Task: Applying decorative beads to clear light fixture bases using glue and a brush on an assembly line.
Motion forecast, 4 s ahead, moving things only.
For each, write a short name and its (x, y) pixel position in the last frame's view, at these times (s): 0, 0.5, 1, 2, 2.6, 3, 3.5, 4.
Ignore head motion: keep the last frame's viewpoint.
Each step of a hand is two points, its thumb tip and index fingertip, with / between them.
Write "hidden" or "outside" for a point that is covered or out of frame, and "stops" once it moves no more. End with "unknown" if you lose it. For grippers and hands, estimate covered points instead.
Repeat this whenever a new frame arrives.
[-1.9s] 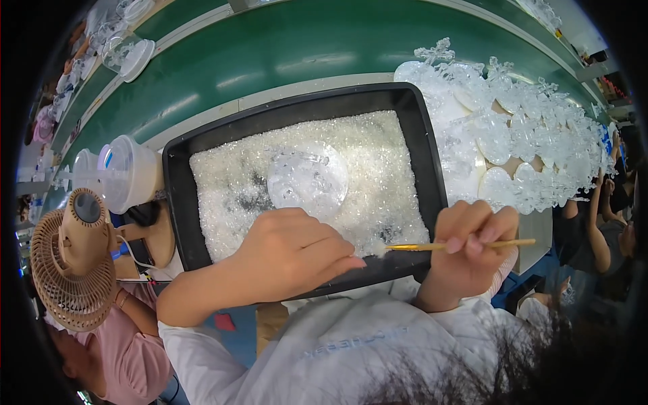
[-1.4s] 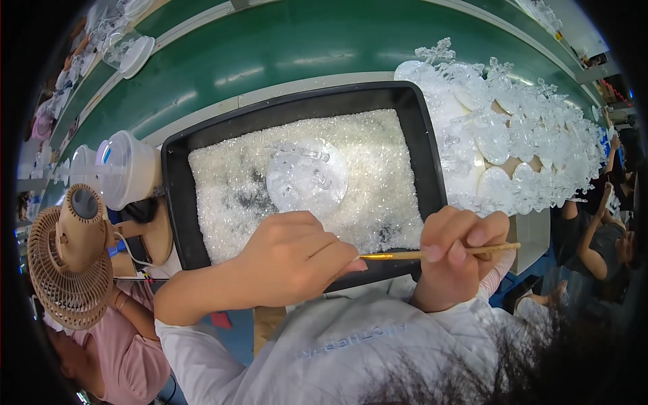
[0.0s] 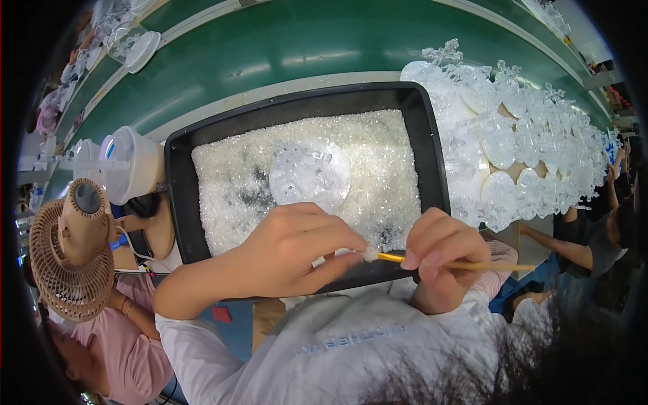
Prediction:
wooden paintbrush with gold ferrule: (450, 264) (431, 278) (421, 293) (420, 298) (460, 238) (311, 135) (418, 138) (440, 222)
clear cross ornament on round base: (310, 176) (310, 176) (310, 176) (310, 176) (310, 176) (309, 176) (349, 136) (323, 177)
left hand: (355, 269)/(363, 247) (350, 269)/(353, 262) (347, 266)/(356, 259) (327, 274)/(343, 265) (352, 265)/(340, 254) (344, 269)/(375, 248) (323, 289)/(347, 271) (202, 134)/(327, 120)
right hand: (416, 269)/(425, 263) (392, 277)/(391, 269) (377, 274)/(384, 275) (374, 286)/(378, 284) (422, 228)/(416, 217) (311, 141)/(318, 125) (402, 137)/(388, 108) (377, 189)/(388, 133)

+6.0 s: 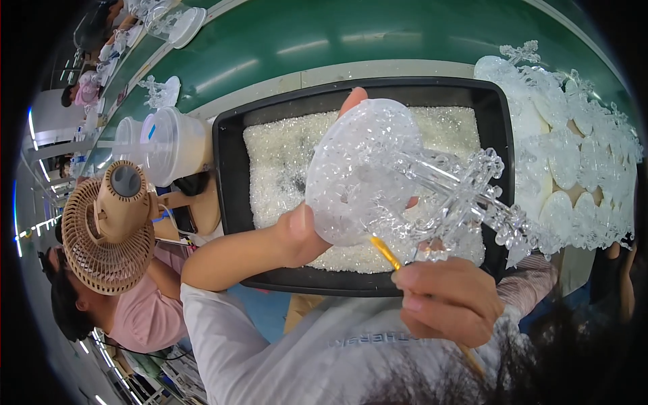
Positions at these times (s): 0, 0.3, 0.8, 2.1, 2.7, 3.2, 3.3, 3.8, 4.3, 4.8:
wooden paintbrush with gold ferrule: (425, 304) (422, 306) (400, 296) (402, 299) (496, 280) (498, 275) (497, 284) (532, 285) (504, 290) (500, 292)
clear cross ornament on round base: (397, 180) (398, 180) (401, 180) (399, 184) (392, 239) (388, 243) (393, 245) (376, 248) (347, 255) (336, 250)
left hand: (307, 218)/(347, 92) (287, 188)/(369, 101) (295, 187)/(375, 103) (302, 205)/(370, 104) (303, 242)/(388, 135) (299, 250)/(393, 162) (308, 251)/(398, 166) (288, 249)/(392, 164) (194, 244)/(385, 171) (235, 211)/(353, 174)
right hand: (393, 295)/(410, 296) (389, 304)/(407, 298) (384, 304)/(399, 302) (388, 311)/(392, 311) (483, 283)/(504, 280) (478, 280)/(487, 271) (481, 280)/(488, 269) (522, 284)/(534, 273) (491, 284)/(505, 274) (483, 288)/(497, 283)

